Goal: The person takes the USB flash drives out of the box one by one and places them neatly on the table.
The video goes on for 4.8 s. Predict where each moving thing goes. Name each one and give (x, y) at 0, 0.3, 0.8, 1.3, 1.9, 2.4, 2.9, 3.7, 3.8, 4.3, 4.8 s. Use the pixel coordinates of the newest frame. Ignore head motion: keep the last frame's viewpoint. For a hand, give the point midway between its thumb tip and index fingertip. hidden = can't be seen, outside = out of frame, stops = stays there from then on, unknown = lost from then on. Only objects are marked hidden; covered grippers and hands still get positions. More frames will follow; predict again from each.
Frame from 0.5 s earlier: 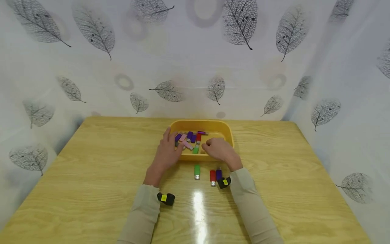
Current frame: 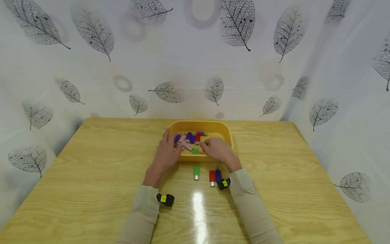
gray USB flash drive: hidden hidden hidden hidden hidden hidden (211, 144) (209, 145) (208, 147) (211, 147) (237, 143)
right hand: (204, 149) (203, 147) (202, 146) (203, 141) (206, 136) (205, 139) (206, 146) (204, 147) (203, 149) (204, 147) (230, 143)

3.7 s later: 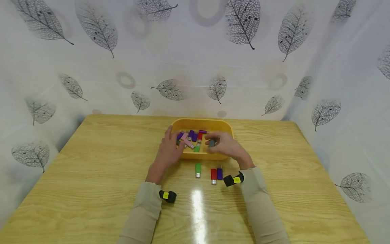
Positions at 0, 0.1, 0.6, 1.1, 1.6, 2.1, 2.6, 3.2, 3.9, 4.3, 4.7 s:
gray USB flash drive: (211, 143) (210, 145) (213, 145) (240, 142) (250, 156) (248, 160) (244, 162) stops
right hand: (206, 145) (205, 147) (206, 146) (233, 142) (244, 159) (245, 162) (241, 160) (242, 165) stops

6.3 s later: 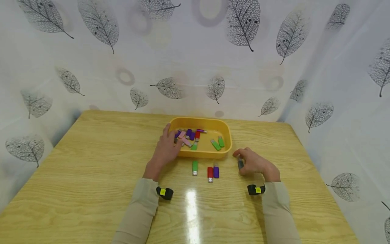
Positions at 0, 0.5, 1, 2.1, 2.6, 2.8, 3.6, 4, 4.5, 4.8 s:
green USB flash drive: (221, 142) (221, 142) (221, 142) hidden hidden hidden (206, 140) (205, 140) (203, 140) (204, 146)
right hand: (237, 165) (237, 166) (236, 166) (214, 142) (207, 140) (211, 144) (200, 145) (200, 145) (200, 142) (201, 147)

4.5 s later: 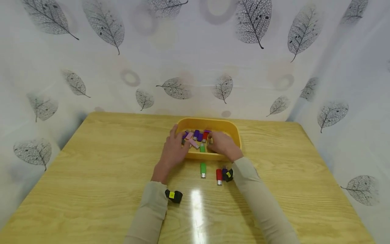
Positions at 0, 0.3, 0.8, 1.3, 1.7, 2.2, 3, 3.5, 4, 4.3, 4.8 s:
green USB flash drive: (211, 141) (212, 147) (212, 141) (226, 147) (229, 172) (235, 184) (236, 183) (235, 183) (229, 185) stops
right hand: (208, 143) (209, 148) (211, 144) (224, 150) (228, 175) (237, 188) (238, 186) (237, 187) (231, 191) (231, 192) (234, 190)

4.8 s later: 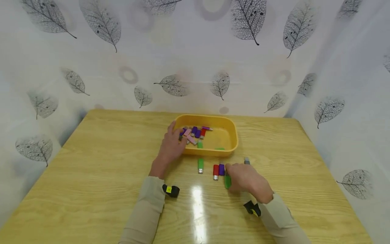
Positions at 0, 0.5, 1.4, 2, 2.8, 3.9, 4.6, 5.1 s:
green USB flash drive: (200, 144) (200, 144) (200, 144) (200, 144) (196, 144) hidden (206, 142) (210, 137)
right hand: (230, 184) (235, 182) (224, 156) (202, 143) (197, 143) (202, 142) (204, 145) (206, 141)

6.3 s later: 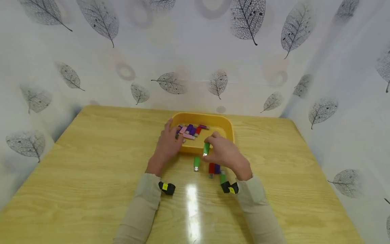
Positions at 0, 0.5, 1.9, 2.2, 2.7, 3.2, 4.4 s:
green USB flash drive: (206, 149) (204, 170) (204, 175) stops
right hand: (204, 153) (202, 171) (203, 160) (210, 146) (208, 136) (207, 135) (208, 140)

